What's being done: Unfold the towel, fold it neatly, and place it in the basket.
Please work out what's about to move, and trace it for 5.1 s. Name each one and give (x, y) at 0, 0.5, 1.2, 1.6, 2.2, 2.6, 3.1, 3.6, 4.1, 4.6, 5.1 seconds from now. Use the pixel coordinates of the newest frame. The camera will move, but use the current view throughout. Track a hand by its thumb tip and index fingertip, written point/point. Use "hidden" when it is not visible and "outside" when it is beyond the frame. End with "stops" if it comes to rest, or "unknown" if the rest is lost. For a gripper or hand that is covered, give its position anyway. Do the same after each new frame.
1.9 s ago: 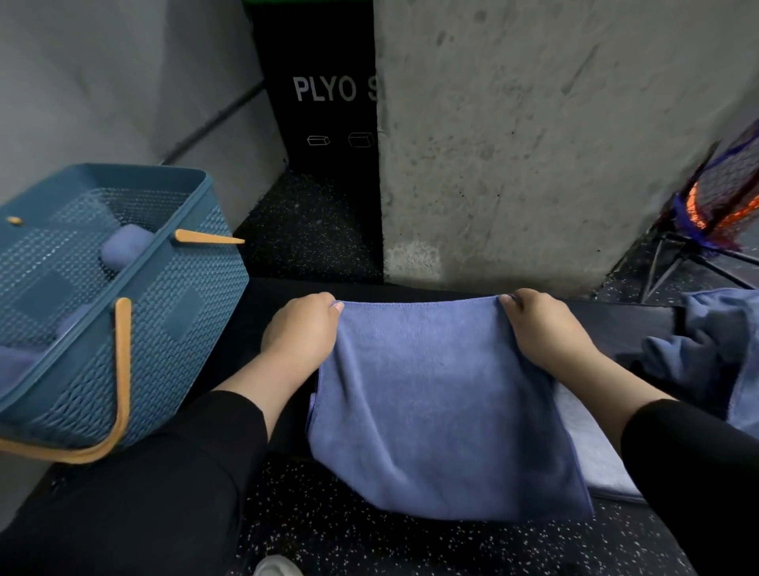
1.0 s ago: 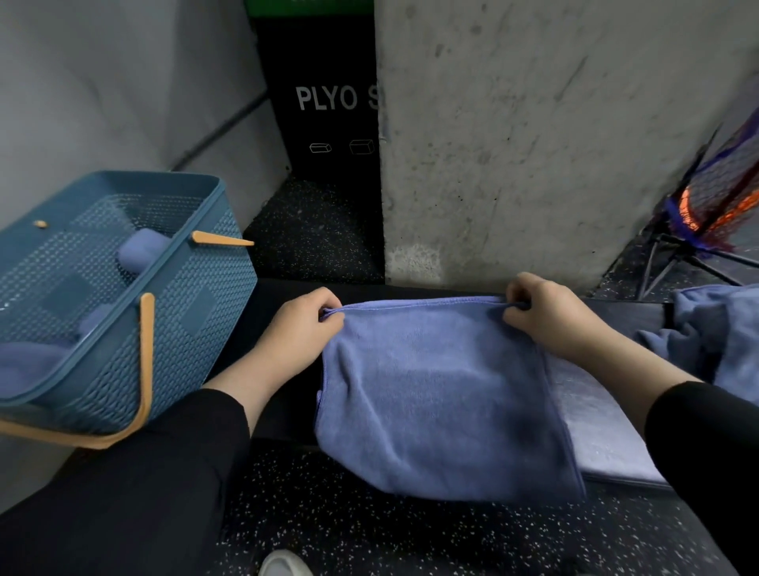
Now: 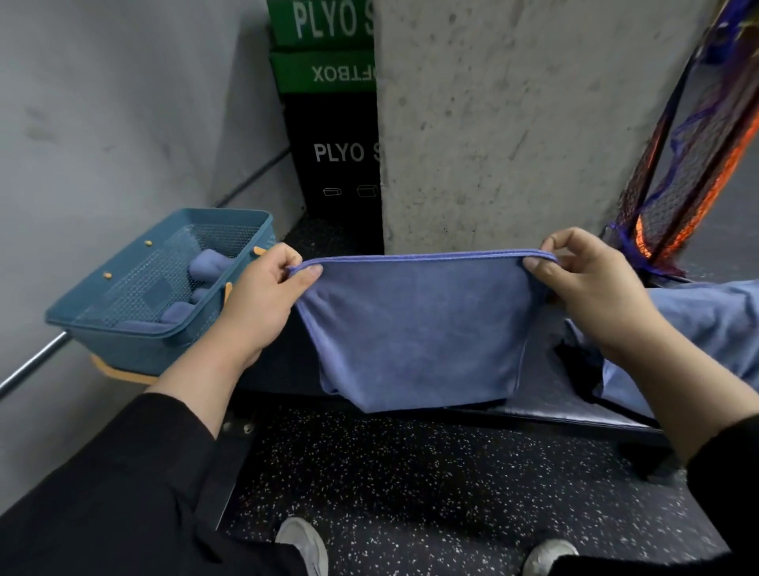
blue microfiber towel: (421, 329) (443, 346) (429, 344) (429, 343) (427, 343) (424, 346) (423, 343) (421, 365) (420, 362) (417, 357) (423, 351)
left hand: (318, 261)/(297, 278) (341, 260)/(339, 250) (355, 341)/(352, 349) (348, 370)/(344, 373) (346, 371)/(341, 357) (345, 405)/(358, 381) (341, 381)/(352, 380) (339, 335)/(343, 340) (368, 313)/(367, 294) (391, 363)/(398, 335) (386, 350)/(388, 334)
right hand: (525, 256)/(542, 256) (522, 229)/(527, 236) (399, 376)/(397, 344) (398, 375)/(398, 343) (398, 375)/(399, 345) (436, 408)/(442, 386) (506, 392)/(496, 388) (505, 338)/(496, 343) (461, 313)/(471, 301) (430, 358)/(427, 331) (427, 372)/(427, 365)

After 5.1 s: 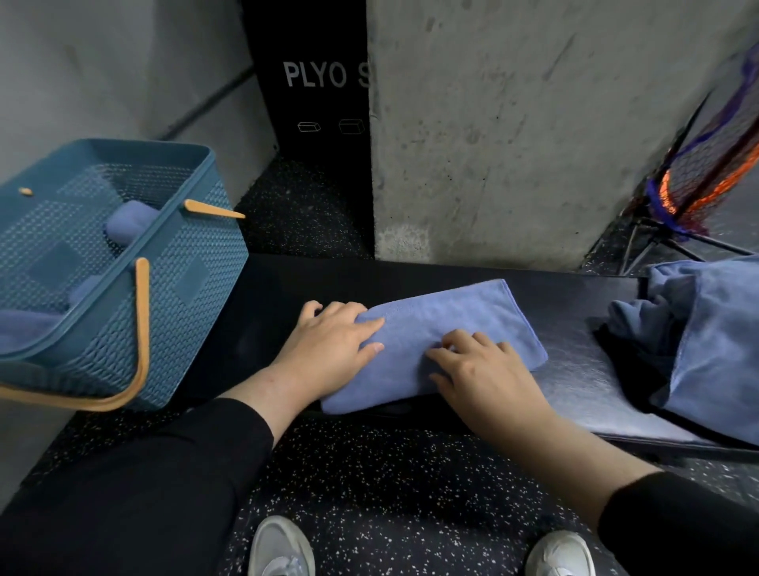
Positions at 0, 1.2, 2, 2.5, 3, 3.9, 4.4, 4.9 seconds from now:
blue microfiber towel: (429, 342) (426, 333) (432, 364) (422, 354) (422, 357) (425, 345) (422, 346) (428, 356)
left hand: (381, 342)/(383, 317) (379, 406)/(386, 364) (388, 337)/(393, 351) (400, 329)/(396, 307) (394, 365)/(390, 320) (393, 340)/(370, 351) (410, 346)/(410, 310) (414, 361)/(405, 317)
right hand: (436, 372)/(434, 361) (452, 413)/(435, 391) (473, 332)/(479, 355) (444, 325)/(438, 306) (458, 392)/(446, 331) (451, 346)/(462, 325) (444, 362)/(442, 318) (442, 361)/(444, 311)

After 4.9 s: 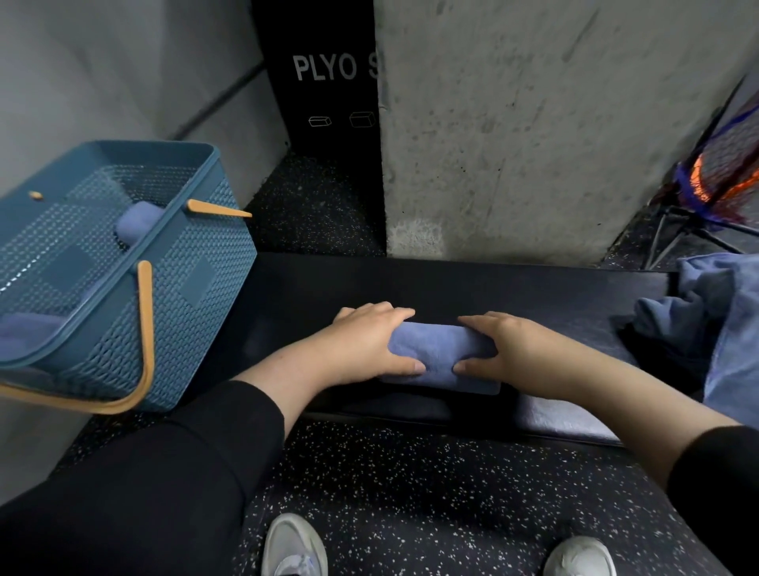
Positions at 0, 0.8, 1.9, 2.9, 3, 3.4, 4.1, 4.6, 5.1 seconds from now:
blue microfiber towel: (440, 356) (304, 328) (100, 293) (87, 283) stops
blue Yoga Fitness towel: (738, 344) (738, 344) (738, 344) (738, 344) (738, 344) (738, 344) outside outside (506, 336)
left hand: (425, 362)/(416, 316) (289, 256)/(260, 199) outside (289, 228)/(299, 205) (403, 264)/(405, 240) (588, 318)/(576, 301) (634, 334)/(624, 324) (681, 293)/(666, 267) (483, 238)/(506, 248)
right hand: (453, 363)/(457, 310) (309, 322)/(300, 313) (98, 280)/(129, 268) (447, 283)/(446, 263) (544, 334)/(538, 309) outside outside outside (520, 252)/(514, 264)

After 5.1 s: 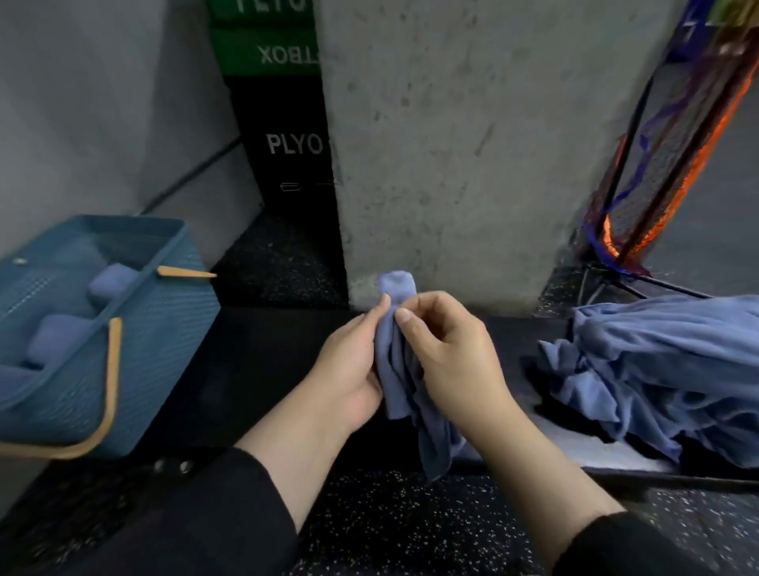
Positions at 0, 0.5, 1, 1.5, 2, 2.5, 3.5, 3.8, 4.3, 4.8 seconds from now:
blue Yoga Fitness towel: (409, 374) (371, 365) (366, 347) (371, 354) (396, 381) (387, 332) (390, 402) (388, 404) (382, 377) (386, 360)
left hand: (387, 298)/(409, 305) (345, 283)/(355, 299) (312, 267)/(316, 287) (337, 298)/(328, 288) (300, 388)/(290, 364) (133, 210)/(181, 209) (334, 405)/(341, 372) (318, 377)/(313, 370) (340, 339)/(345, 332) (364, 380)/(355, 393)
right hand: (403, 309)/(398, 318) (360, 300)/(360, 305) (413, 287)/(416, 295) (423, 280)/(409, 290) (504, 289)/(476, 301) (654, 153)/(607, 215) (448, 385)/(463, 359) (459, 393)/(470, 386) (437, 357)/(442, 331) (409, 413)/(417, 408)

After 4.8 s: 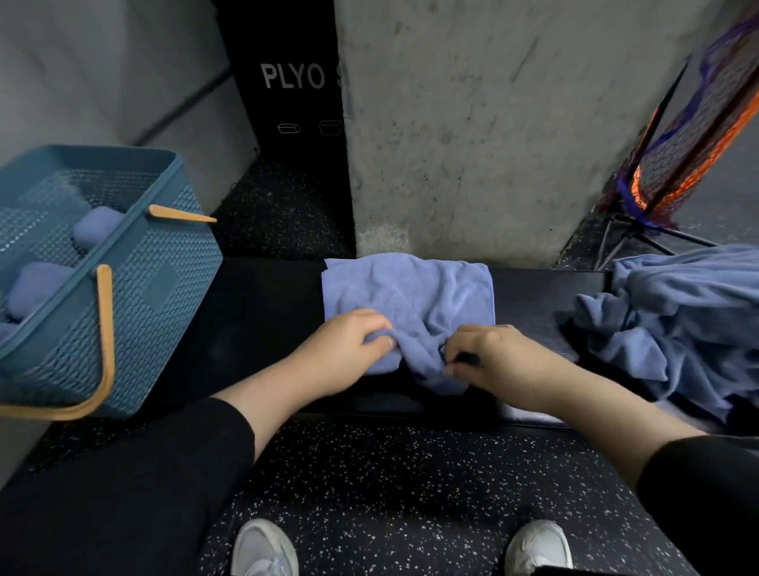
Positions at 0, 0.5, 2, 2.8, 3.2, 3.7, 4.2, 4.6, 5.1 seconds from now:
blue Yoga Fitness towel: (413, 315) (409, 302) (408, 321) (413, 303) (419, 264) (420, 216) (418, 337) (415, 382) (416, 351)
left hand: (393, 336)/(382, 350) (367, 290)/(354, 311) (402, 293)/(375, 323) (331, 296)/(302, 311) (307, 212)/(329, 209) (277, 186)/(291, 162) (305, 322)/(328, 329) (327, 388)/(322, 422) (321, 300)/(312, 330)
right hand: (443, 371)/(451, 366) (432, 332)/(430, 322) (446, 292)/(448, 283) (523, 234)/(516, 252) (537, 183)/(534, 180) (598, 175)/(578, 190) (532, 306)/(540, 328) (507, 357)/(501, 378) (495, 259)/(485, 280)

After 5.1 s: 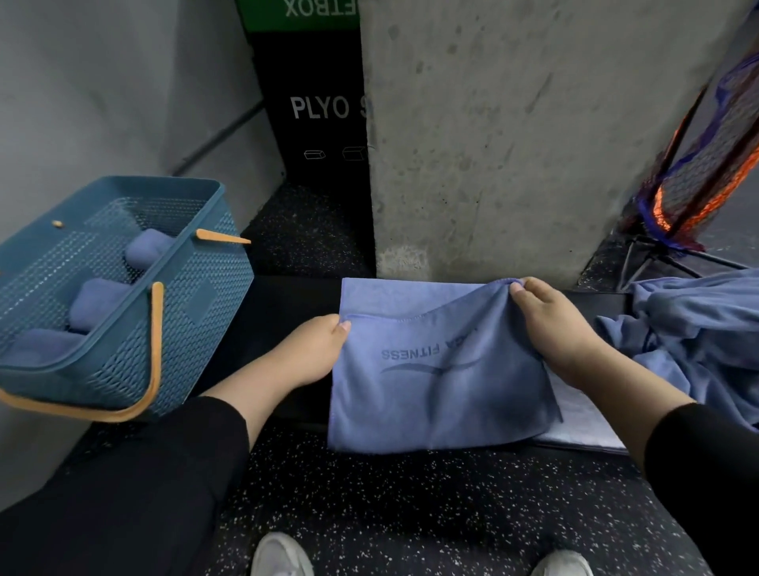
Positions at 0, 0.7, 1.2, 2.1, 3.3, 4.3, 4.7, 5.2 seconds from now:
blue Yoga Fitness towel: (435, 368) (439, 377) (441, 380) (436, 385) (437, 384) (437, 321) (442, 327) (450, 366)
left hand: (345, 317)/(336, 346) (365, 313)/(352, 335) (352, 335)/(359, 359) (352, 313)/(345, 338) (347, 305)/(354, 302) (271, 199)/(275, 223) (228, 188)/(242, 226) (290, 206)/(298, 227)
right hand: (512, 281)/(503, 301) (509, 316)/(522, 338) (526, 346)/(534, 365) (522, 334)/(526, 353) (492, 318)/(495, 309) (603, 230)/(609, 246) (644, 210)/(652, 230) (618, 192)/(600, 209)

